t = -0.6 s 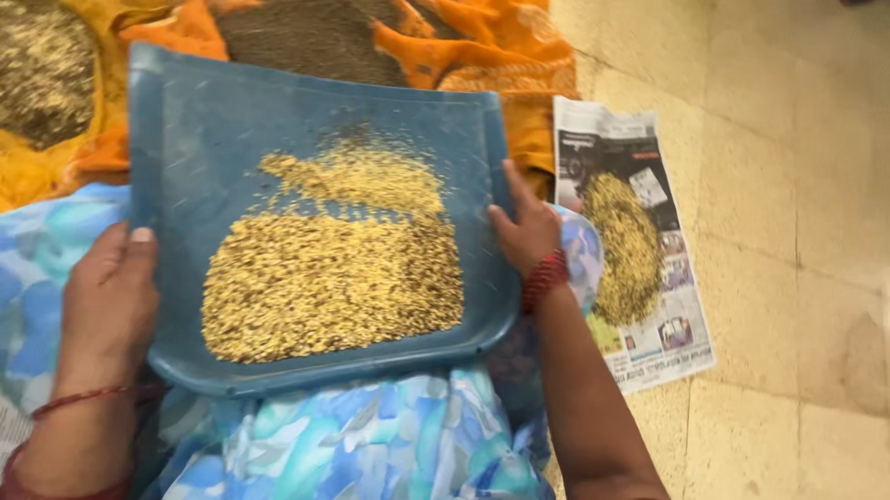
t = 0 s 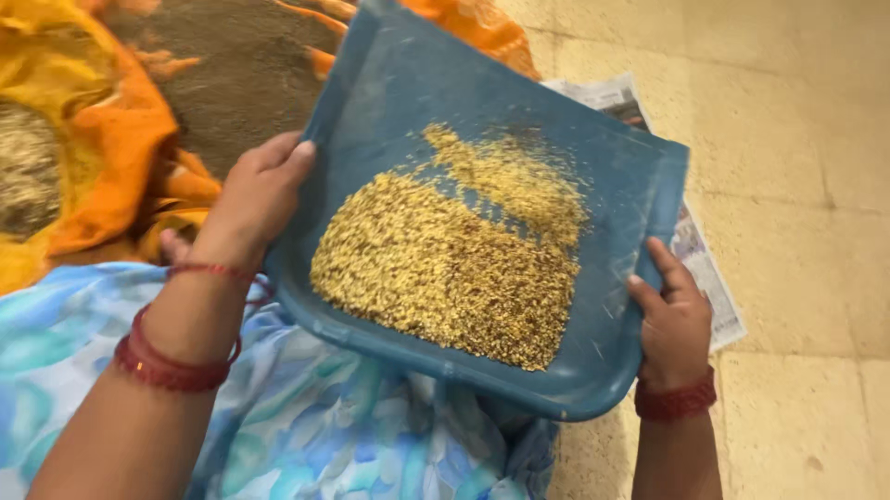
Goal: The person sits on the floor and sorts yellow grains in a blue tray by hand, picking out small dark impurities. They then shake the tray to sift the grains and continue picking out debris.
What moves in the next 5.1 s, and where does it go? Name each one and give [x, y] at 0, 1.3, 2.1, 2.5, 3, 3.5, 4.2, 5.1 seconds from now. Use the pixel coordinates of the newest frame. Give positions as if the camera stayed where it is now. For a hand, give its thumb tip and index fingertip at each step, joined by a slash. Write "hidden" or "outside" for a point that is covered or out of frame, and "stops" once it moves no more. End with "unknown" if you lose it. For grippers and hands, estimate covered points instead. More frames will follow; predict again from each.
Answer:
blue winnowing tray: [476, 229] [587, 250] [593, 262] [598, 261] [596, 262] [592, 256] [590, 248] [585, 261]
heap of yellow grains: [442, 275] [539, 267] [537, 276] stops
small patch of yellow husks: [515, 178] [635, 229] [625, 237] [624, 215] [662, 232] [655, 238] [647, 244] [656, 233]
left hand: [309, 143]/[321, 137] [539, 131]/[535, 118] [541, 143]/[542, 130] [542, 142]/[540, 130] [538, 147]/[533, 131] [537, 146]/[526, 134] [542, 141]/[532, 129] [534, 145]/[526, 132]
right hand: [628, 275]/[645, 237] [633, 292]/[614, 284] [604, 336]/[602, 278] [594, 277]/[610, 214] [561, 247]/[565, 181] [612, 228]/[652, 183] [625, 272]/[676, 249] [701, 230]/[729, 208]

